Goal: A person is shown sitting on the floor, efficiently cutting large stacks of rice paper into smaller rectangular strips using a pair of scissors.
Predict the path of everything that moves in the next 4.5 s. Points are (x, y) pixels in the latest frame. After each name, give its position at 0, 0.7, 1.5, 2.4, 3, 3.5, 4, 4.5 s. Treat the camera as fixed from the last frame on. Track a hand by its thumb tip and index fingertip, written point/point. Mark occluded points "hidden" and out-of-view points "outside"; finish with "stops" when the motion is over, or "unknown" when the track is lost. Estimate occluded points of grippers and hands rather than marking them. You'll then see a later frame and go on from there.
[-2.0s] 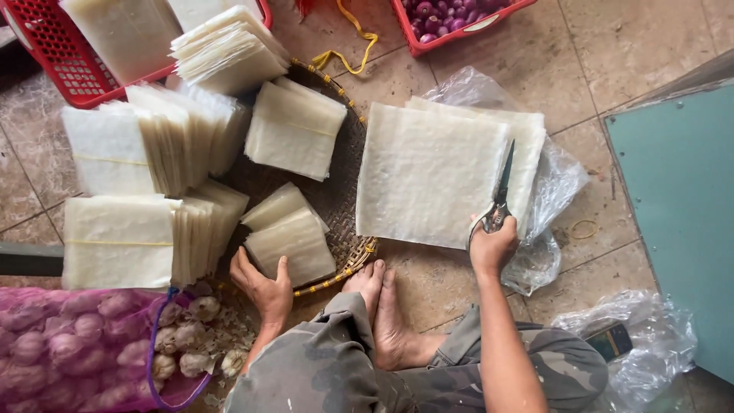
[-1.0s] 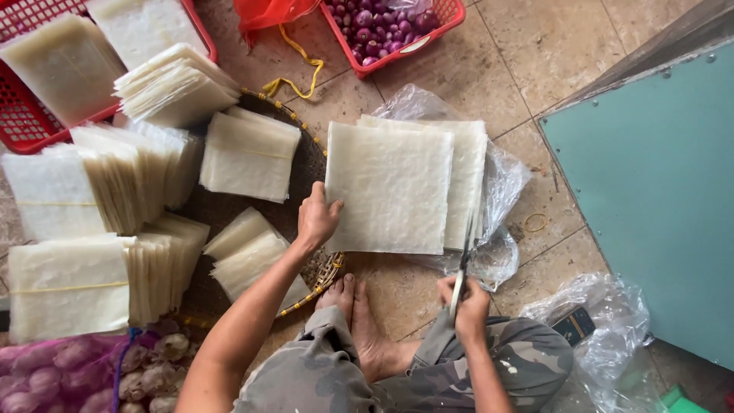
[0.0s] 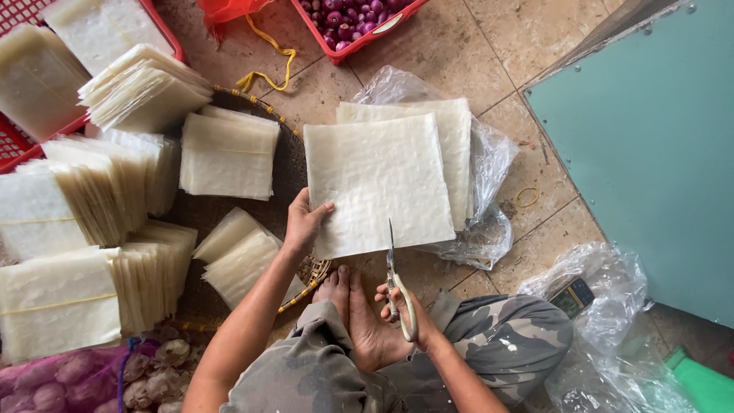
large metal scissors: (395, 281) (396, 281) (390, 273) (390, 267) (393, 244) (394, 225) (391, 211) (390, 189)
rice paper sheet: (377, 186) (379, 185) (380, 190) (376, 191) (379, 197) (378, 199) (374, 198) (346, 202)
left hand: (329, 207)/(327, 193) (332, 208)/(330, 194) (336, 210)/(330, 201) (336, 210)/(329, 202) stops
right hand: (395, 290)/(377, 292) (391, 288)/(387, 306) (386, 274)/(383, 299) (381, 261)/(379, 287) (390, 231)/(377, 274) (394, 228)/(376, 213) (393, 209)/(376, 200) (383, 167)/(372, 182)

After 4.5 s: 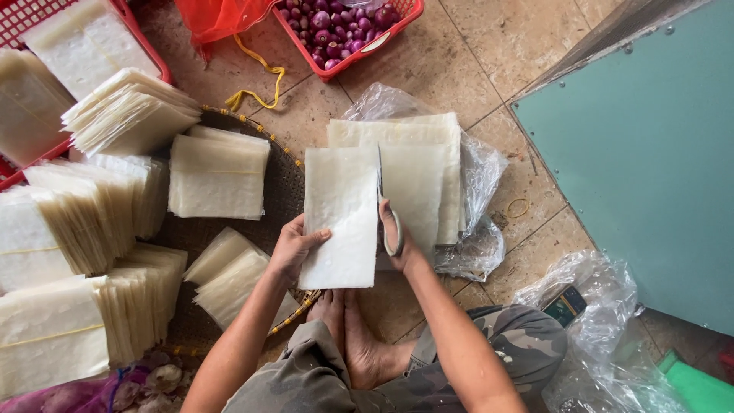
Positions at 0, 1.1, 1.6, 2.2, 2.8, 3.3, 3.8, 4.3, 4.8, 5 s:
large metal scissors: (384, 204) (420, 214) (410, 283) (394, 274) (391, 269) (389, 261) (384, 250) (371, 246) (443, 224) (430, 204)
rice paper sheet: (341, 218) (367, 210) (352, 199) (368, 211) (376, 223) (372, 231) (343, 236) (326, 237) (372, 225) (377, 204)
left hand: (331, 230)/(323, 222) (337, 239)/(328, 234) (310, 224)/(309, 214) (324, 233)/(322, 223) (334, 241)/(328, 231) (338, 245)/(329, 234) (333, 242)/(325, 232) (317, 242)/(308, 235) (364, 233)/(355, 221) (374, 218)/(357, 202)
right hand: (377, 183)/(367, 197) (382, 225)/(393, 222) (415, 289)/(400, 294) (390, 294)/(388, 294) (385, 277)/(384, 292) (386, 265)/(379, 282) (383, 250)/(373, 272) (371, 246)/(371, 274) (415, 239)/(427, 240) (409, 220)/(420, 212)

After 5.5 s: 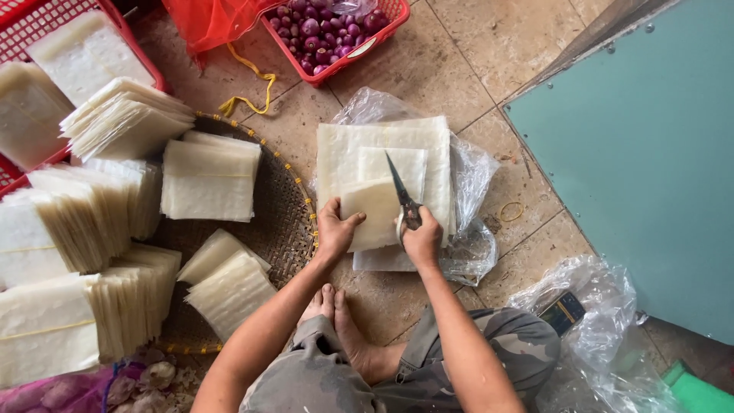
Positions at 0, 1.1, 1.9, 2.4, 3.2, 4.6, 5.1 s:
large metal scissors: (406, 202) (442, 208) (428, 212) (421, 232) (398, 280) (368, 274) (365, 273)
rice paper sheet: (369, 215) (240, 293) (228, 299) stops
rice paper half sheet: (391, 201) (391, 201) (391, 201) (378, 225) (326, 214) (349, 222) (350, 227)
left hand: (365, 216)/(350, 201) (230, 303)/(187, 302) (325, 280)/(311, 259) (355, 263)/(350, 242) (304, 234)/(292, 229) (320, 236)/(310, 230) (325, 240)/(314, 233)
right hand: (396, 218)/(407, 218) (430, 216)/(446, 221) (432, 220)/(433, 227) (411, 246)/(421, 246) (387, 286)/(388, 302) (364, 278)/(363, 292) (363, 274)/(367, 297)

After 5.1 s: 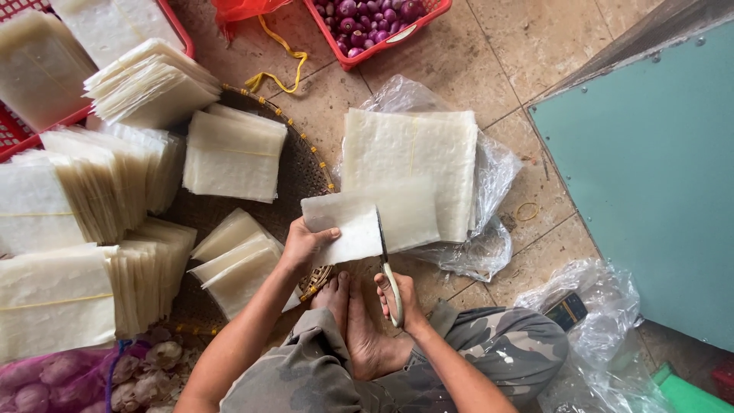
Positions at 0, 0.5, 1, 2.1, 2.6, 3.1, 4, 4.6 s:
large metal scissors: (387, 266) (386, 248) (404, 243) (431, 184) stops
rice paper half sheet: (369, 220) (342, 230) (336, 221) (214, 299) hidden hidden hidden hidden
small rice paper piece: hidden (405, 222) (405, 222) (365, 260) (211, 296) (205, 287) (215, 254) (219, 252)
loose stack of cut rice paper: (236, 263) (236, 263) (236, 263) (236, 263) (242, 272) (242, 269) (252, 260) (254, 260)
left hand: (339, 232)/(328, 225) (338, 237)/(330, 227) (332, 228)/(322, 219) (270, 293)/(256, 281) (239, 294)/(187, 289) (240, 291)/(213, 286) (235, 265)/(220, 266) (243, 267)/(208, 257)
right hand: (377, 268)/(379, 291) (384, 245)/(371, 273) (406, 243)/(393, 252) (393, 268)/(394, 253) (248, 311)/(271, 297) (237, 289)/(261, 249) (239, 261)/(269, 229) (243, 264)/(268, 235)

